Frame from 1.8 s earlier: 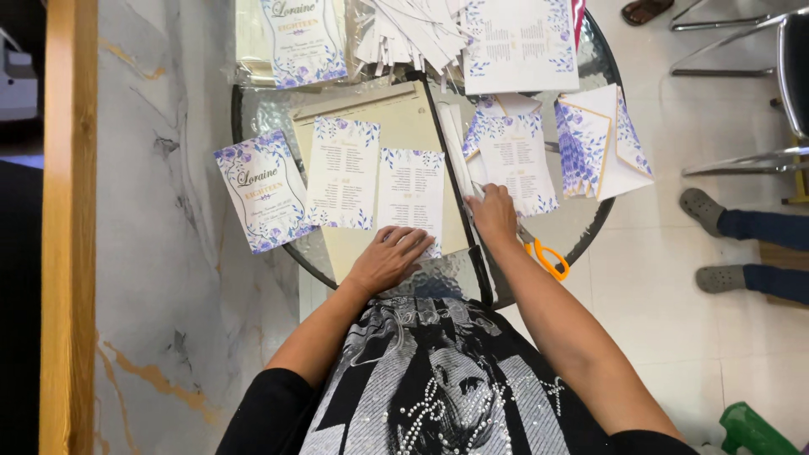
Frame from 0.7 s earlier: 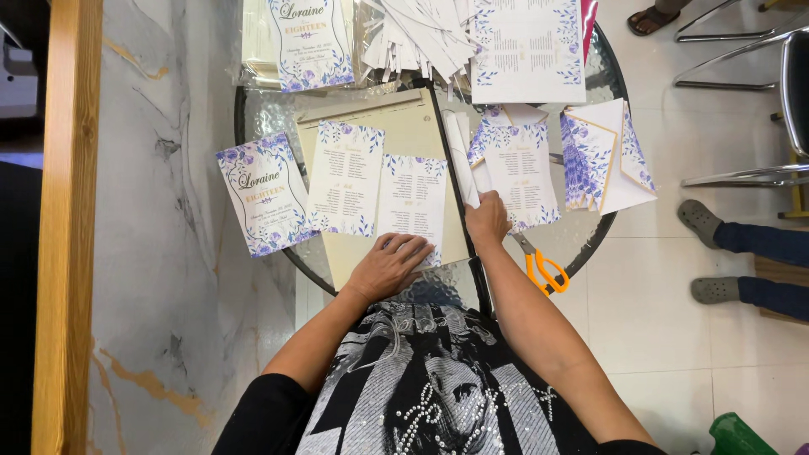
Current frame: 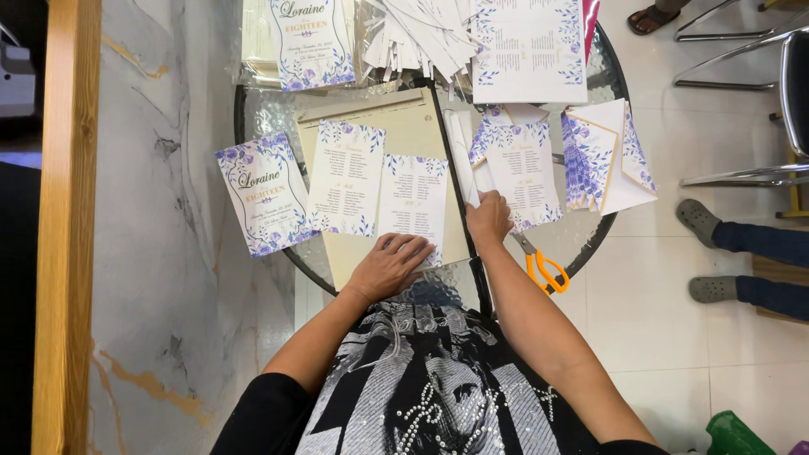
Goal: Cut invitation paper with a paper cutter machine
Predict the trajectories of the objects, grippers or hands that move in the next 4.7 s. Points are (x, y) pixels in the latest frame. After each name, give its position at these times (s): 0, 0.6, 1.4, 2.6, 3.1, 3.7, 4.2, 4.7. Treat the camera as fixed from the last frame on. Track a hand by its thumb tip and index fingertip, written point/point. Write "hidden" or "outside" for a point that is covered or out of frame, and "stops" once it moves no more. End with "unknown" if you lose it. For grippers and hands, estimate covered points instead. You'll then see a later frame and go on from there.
bunch of white paper strips: (461, 157) (461, 154) (457, 153) (530, 89) (446, 39) stops
left hand: (420, 273)/(432, 249) (421, 272)/(433, 247) (422, 270)/(430, 244) (424, 266)/(432, 243) (423, 267)/(431, 243) (423, 272)/(437, 242) (423, 273)/(443, 233) (430, 264)/(435, 264)
right hand: (466, 203)/(481, 200) (466, 202)/(480, 197) (468, 202)/(482, 193) (543, 153)/(549, 125) (473, 94)/(491, 64) (484, 231)/(490, 213) (474, 241)/(478, 225) (484, 239)/(486, 222)

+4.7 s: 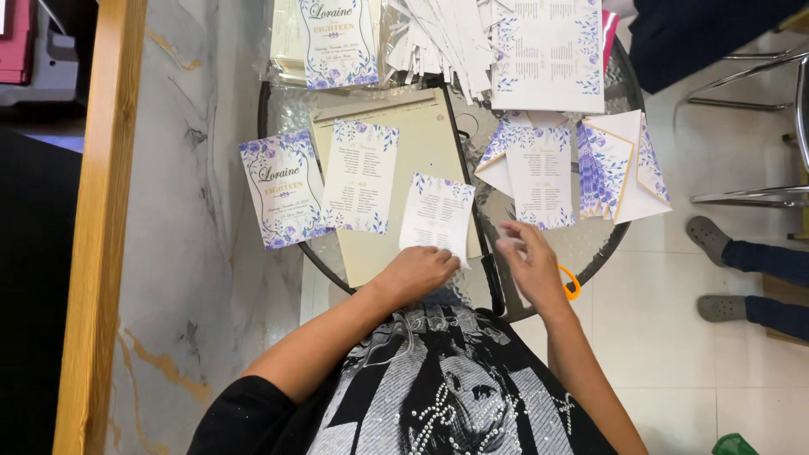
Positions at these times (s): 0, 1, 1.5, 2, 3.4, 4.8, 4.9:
floral invitation card: (436, 221) (496, 223) (528, 198) (494, 211) (413, 227) stops
floral invitation card: (360, 176) (360, 176) (361, 183) (395, 195) (400, 223) stops
floral invitation card: (541, 176) (541, 176) (541, 176) (541, 176) (538, 182) (545, 195) (548, 202)
left hand: (442, 268)/(446, 268) (398, 199)/(401, 170) (341, 215)/(317, 185) (371, 233)/(369, 216) (388, 243)/(385, 227) stops
right hand: (497, 244)/(499, 228) (522, 249)/(515, 237) (547, 227)/(549, 213) (513, 236)/(513, 219) (545, 211)/(571, 214) (565, 227)/(577, 227) (574, 232)/(585, 225)

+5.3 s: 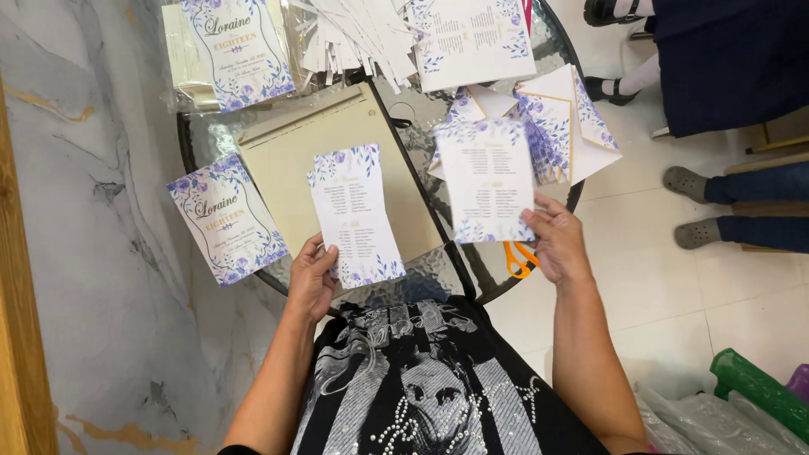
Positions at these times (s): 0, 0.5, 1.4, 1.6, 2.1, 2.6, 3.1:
floral invitation card: (488, 181) (381, 224) (372, 235) (373, 236) (381, 234) (369, 199) (382, 201)
left hand: (332, 248)/(330, 234) (357, 251)/(354, 238) (342, 245)/(341, 244) (345, 240)/(347, 233) (359, 250)/(357, 248) (372, 243)/(369, 240) (388, 243)/(384, 242)
right hand: (523, 213)/(528, 196) (420, 254)/(420, 234) (404, 239)/(401, 209) (406, 237)/(400, 219) (411, 242)/(407, 219) (421, 248)/(419, 244) (425, 242)/(425, 240)

